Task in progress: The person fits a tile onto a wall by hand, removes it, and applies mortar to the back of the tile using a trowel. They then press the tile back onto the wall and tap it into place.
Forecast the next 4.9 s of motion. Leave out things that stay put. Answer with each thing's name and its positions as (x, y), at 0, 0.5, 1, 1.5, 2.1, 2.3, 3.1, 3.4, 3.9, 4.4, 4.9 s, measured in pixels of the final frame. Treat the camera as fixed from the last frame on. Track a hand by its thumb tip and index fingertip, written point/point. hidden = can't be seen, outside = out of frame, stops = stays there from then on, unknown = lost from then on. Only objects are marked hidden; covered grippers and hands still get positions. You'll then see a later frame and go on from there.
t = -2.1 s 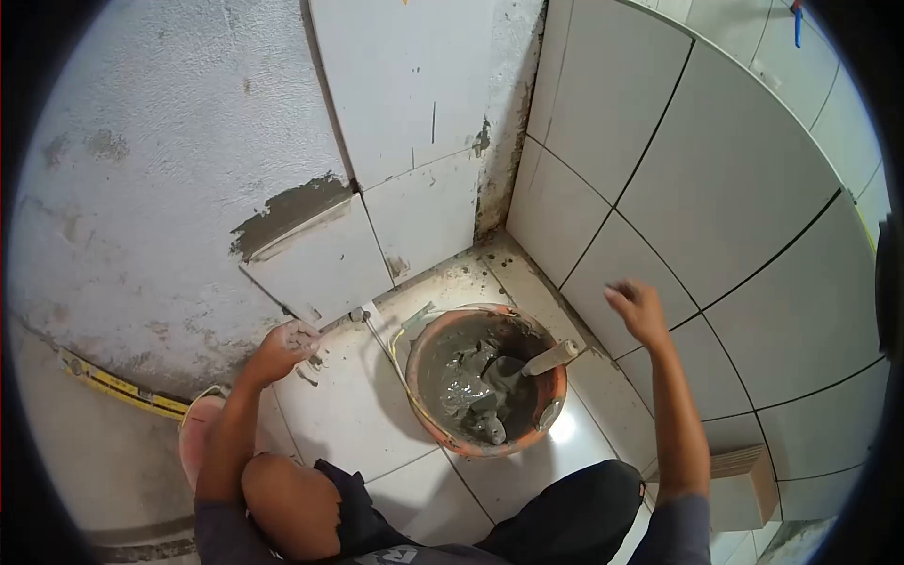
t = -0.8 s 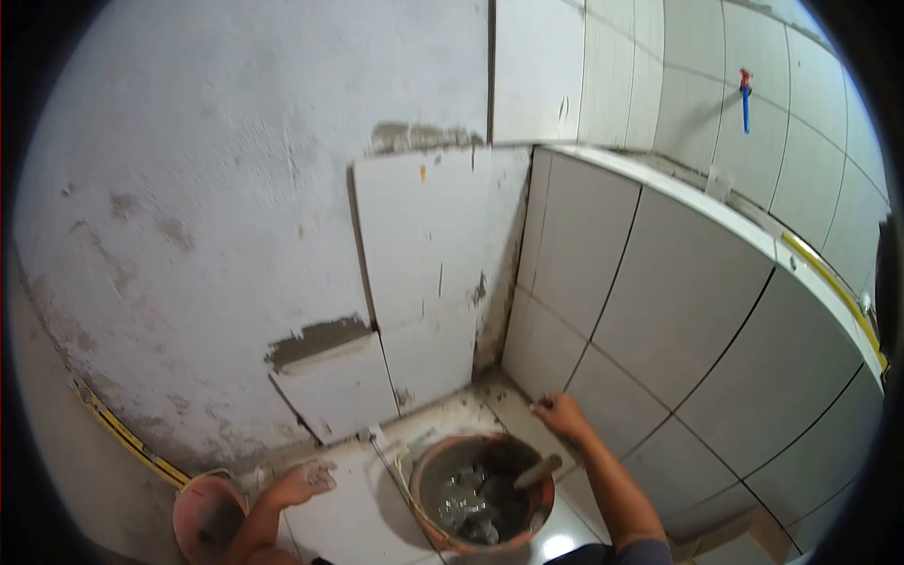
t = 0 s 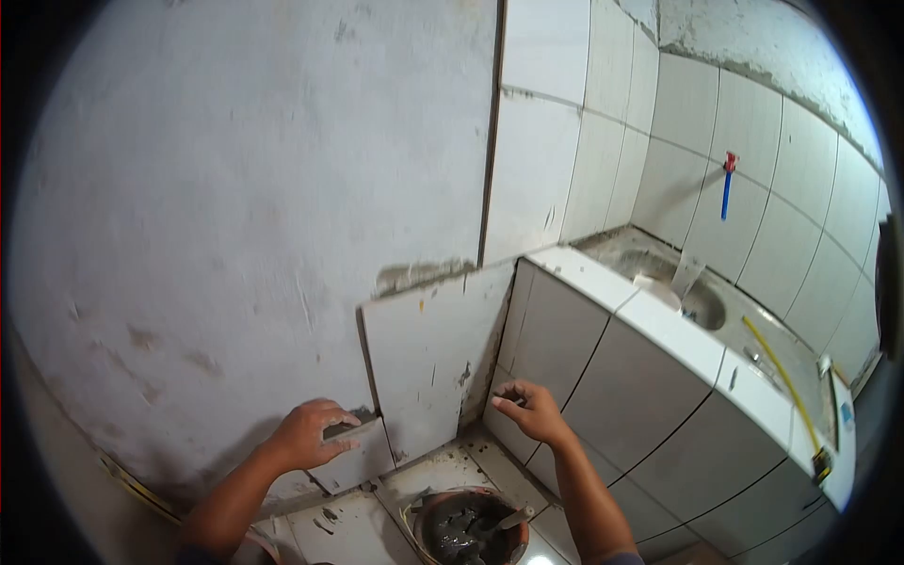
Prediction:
left hand: (357, 446)/(354, 427) (457, 4)/outside (497, 38)/(528, 14) (501, 37)/(522, 17) (500, 36)/(519, 18) (499, 36)/(523, 16) stops
right hand: (497, 400)/(501, 395) (532, 105)/(536, 123) (517, 82)/(520, 96) (516, 87)/(519, 103) (515, 91)/(515, 104) (514, 89)/(511, 103) (584, 232)/(586, 239) (617, 285)/(619, 288) (579, 107)/(578, 120) stops

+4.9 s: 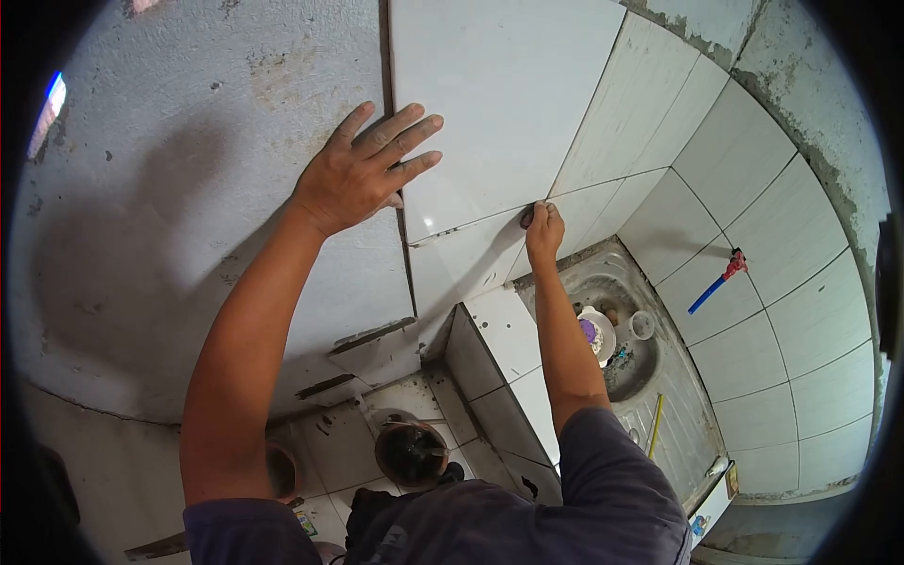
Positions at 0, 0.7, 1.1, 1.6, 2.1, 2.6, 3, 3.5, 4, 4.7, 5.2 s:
right hand: (541, 202)/(532, 215) (540, 202)/(535, 214) (540, 203)/(532, 216) (537, 203)/(531, 217) (544, 221)/(529, 242) (517, 315)/(529, 321) (609, 33)/(638, 5) (604, 36)/(628, 5) (606, 39)/(627, 8) (506, 20)/outside (522, 10)/outside

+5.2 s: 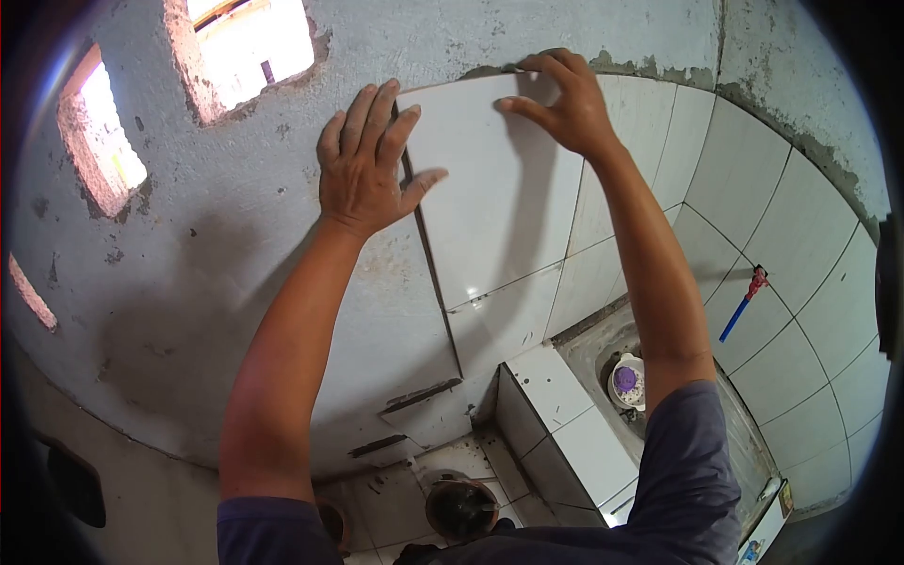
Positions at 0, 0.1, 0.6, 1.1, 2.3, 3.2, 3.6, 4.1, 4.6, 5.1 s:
left hand: (445, 176)/(419, 113) (435, 167)/(415, 112) (435, 162)/(423, 115) (432, 161)/(422, 112) (461, 189)/(437, 110) (469, 193)/(464, 117) (460, 190)/(462, 121) (458, 188)/(458, 120) (453, 189)/(437, 125) (448, 357)/(466, 313)
right hand: (499, 109)/(518, 64) (509, 112)/(529, 70) (502, 224)/(533, 184) (477, 298)/(512, 270) (595, 464)/(615, 454) stops

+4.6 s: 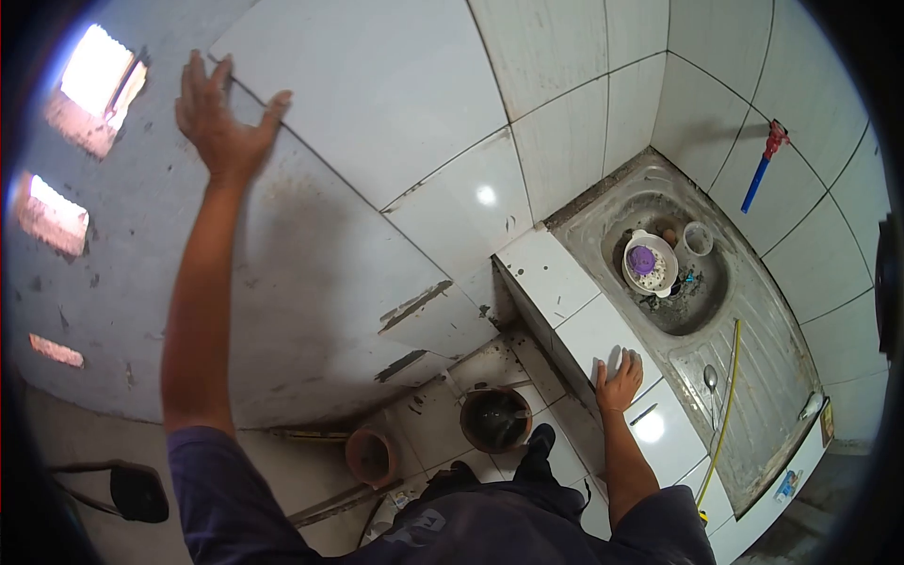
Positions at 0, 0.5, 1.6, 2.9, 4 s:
left hand: (291, 94)/(231, 55) (390, 261)/(398, 209) (393, 233)/(416, 181) (389, 496)/(377, 492) (401, 503)/(397, 506)

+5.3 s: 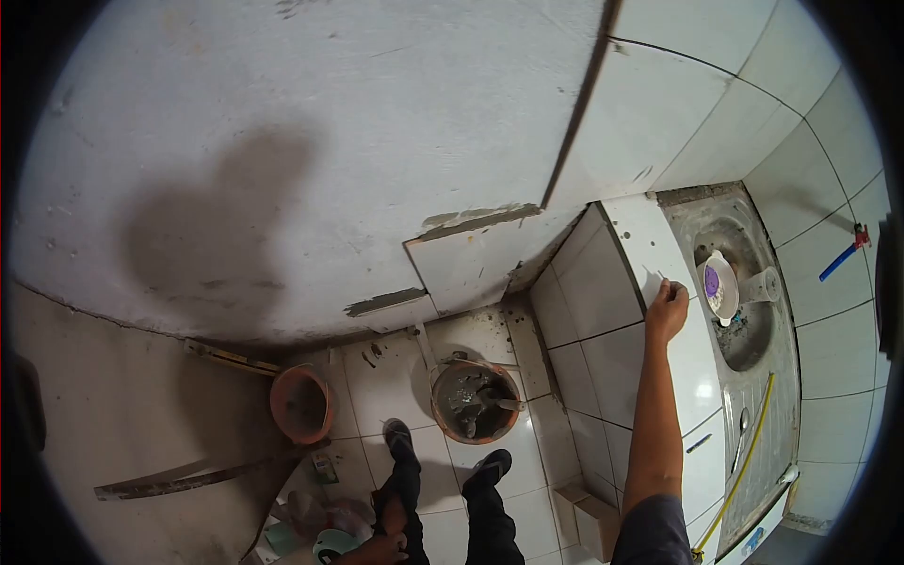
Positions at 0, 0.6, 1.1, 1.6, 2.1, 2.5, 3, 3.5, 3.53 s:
left hand: (405, 555)/(400, 546) (343, 456)/(342, 461) (390, 396)/(387, 394) (433, 382)/(439, 384) (443, 396)/(446, 402) (455, 385)/(458, 390) (445, 389)/(447, 384) (456, 343)/(458, 335) (457, 344)/(460, 337)
right hand: (666, 279)/(669, 285) (409, 430)/(409, 435) (419, 403)/(416, 407) (438, 419)/(443, 413) (531, 397)/(527, 399) (548, 384)/(551, 380) (548, 432)/(553, 425) (565, 519)/(575, 521) (564, 517)/(574, 520)

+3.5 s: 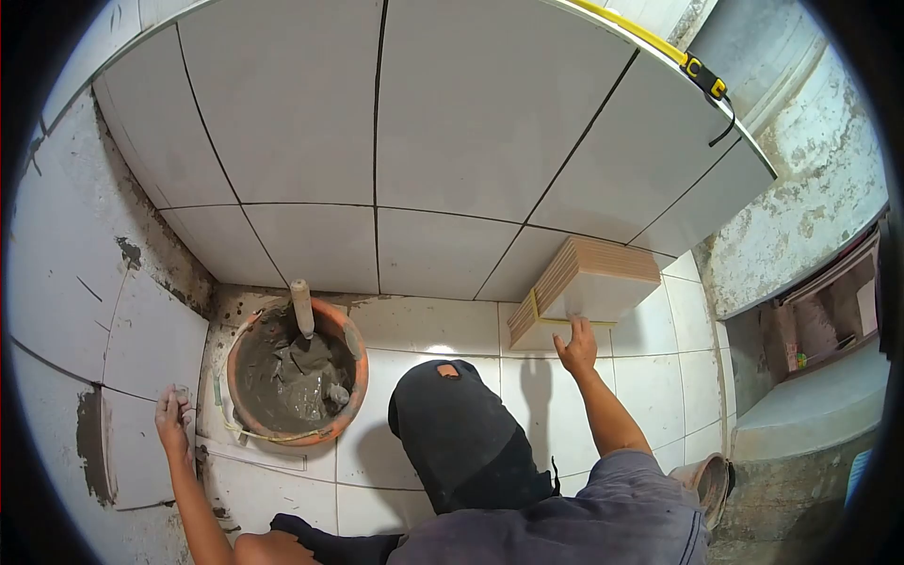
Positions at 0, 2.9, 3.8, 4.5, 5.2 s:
left hand: (172, 395)/(172, 387) (188, 398)/(188, 389) (140, 508)/(127, 447) unknown
right hand: (559, 335)/(569, 319) (607, 300)/(627, 271) unknown

